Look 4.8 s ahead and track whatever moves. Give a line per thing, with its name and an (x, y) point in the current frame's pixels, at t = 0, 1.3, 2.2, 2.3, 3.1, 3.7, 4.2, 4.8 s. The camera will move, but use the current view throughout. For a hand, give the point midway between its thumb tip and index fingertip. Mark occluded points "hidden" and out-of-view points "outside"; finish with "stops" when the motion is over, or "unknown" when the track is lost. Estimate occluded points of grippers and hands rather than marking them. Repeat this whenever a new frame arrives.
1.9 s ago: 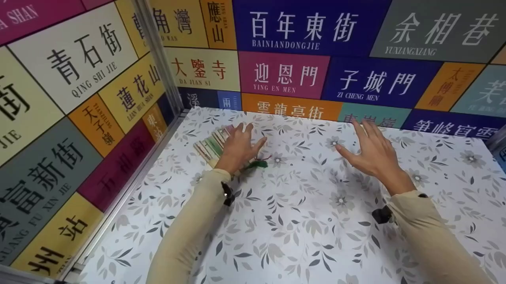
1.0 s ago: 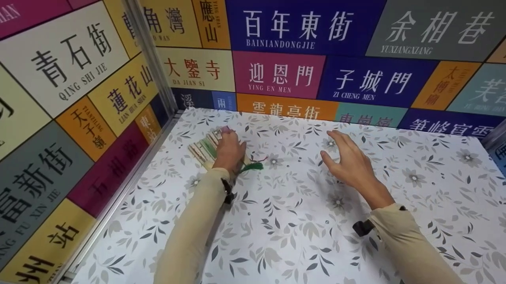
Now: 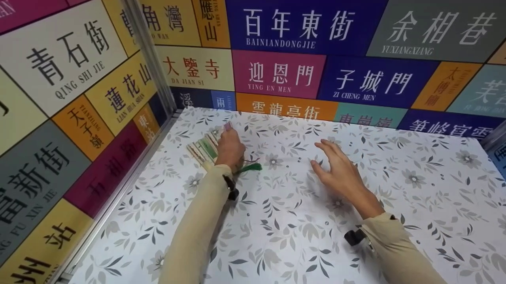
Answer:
purple folding fan: (229, 129) (239, 134) (276, 130) (280, 131) (305, 137) (307, 138) stops
left hand: (240, 133) (243, 137) (282, 129) (287, 130) (309, 136) (307, 140) stops

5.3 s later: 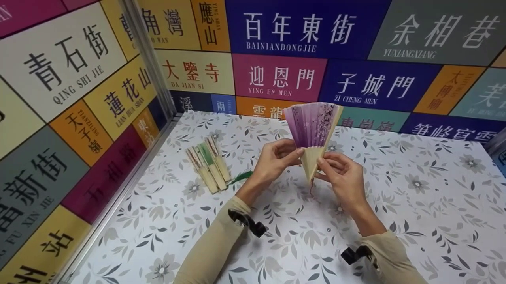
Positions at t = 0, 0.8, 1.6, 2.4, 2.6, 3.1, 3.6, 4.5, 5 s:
purple folding fan: (312, 138) (314, 136) (316, 134) (317, 132) (318, 131) (318, 130) stops
left hand: (307, 144) (304, 142) (303, 141) (302, 140) (301, 140) stops
right hand: (325, 155) (328, 154) (331, 152) (332, 152) (333, 151) (335, 151) stops

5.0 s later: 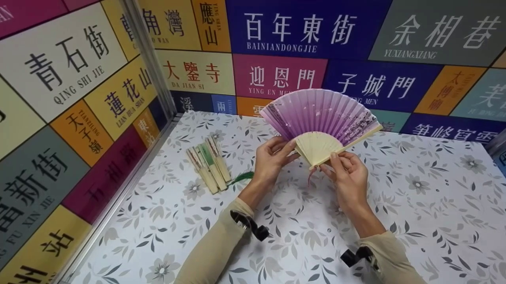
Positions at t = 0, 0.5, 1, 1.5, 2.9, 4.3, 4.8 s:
right hand: (338, 151) (339, 150) (341, 149) (341, 148) (345, 148) stops

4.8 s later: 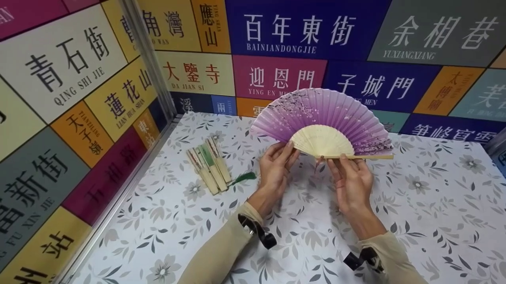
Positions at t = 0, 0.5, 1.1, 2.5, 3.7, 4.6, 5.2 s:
purple folding fan: (322, 122) (331, 127) (358, 139) (382, 152) stops
left hand: (296, 139) (302, 139) (328, 146) (354, 150) (334, 136) (297, 145) (245, 154)
right hand: (348, 149) (359, 150) (383, 161) (406, 167) (405, 160) (355, 146) (332, 153)

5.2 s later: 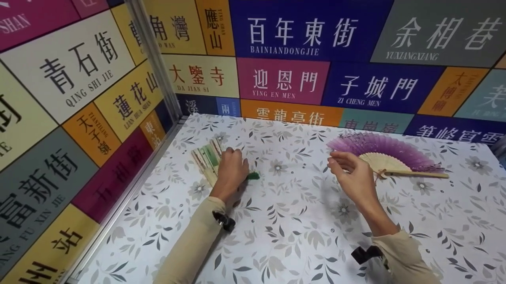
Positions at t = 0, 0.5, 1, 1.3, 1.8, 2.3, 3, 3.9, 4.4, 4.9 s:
white folding fan with red blossoms: (217, 148) (218, 148) (228, 145) (242, 150) (262, 143) (303, 147) (325, 144) (322, 142) (325, 140) (327, 136)
left hand: (249, 155) (236, 158) (238, 158) (247, 150) (270, 144) (310, 148) (327, 149) (321, 151) (320, 150) (317, 146)
right hand: (334, 153) (323, 159) (322, 162) (321, 162) (319, 163) (322, 155) (334, 151) (334, 153) (339, 150) (343, 150)

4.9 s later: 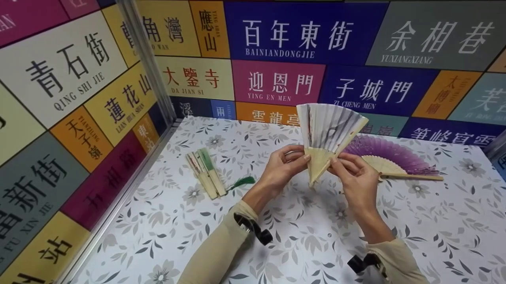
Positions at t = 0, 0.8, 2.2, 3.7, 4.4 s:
white folding fan with red blossoms: (326, 143) (326, 137) (324, 129) (321, 122) (319, 121)
left hand: (313, 150) (308, 145) (301, 139) (295, 137) (292, 137)
right hand: (339, 154) (344, 154) (347, 151) stops

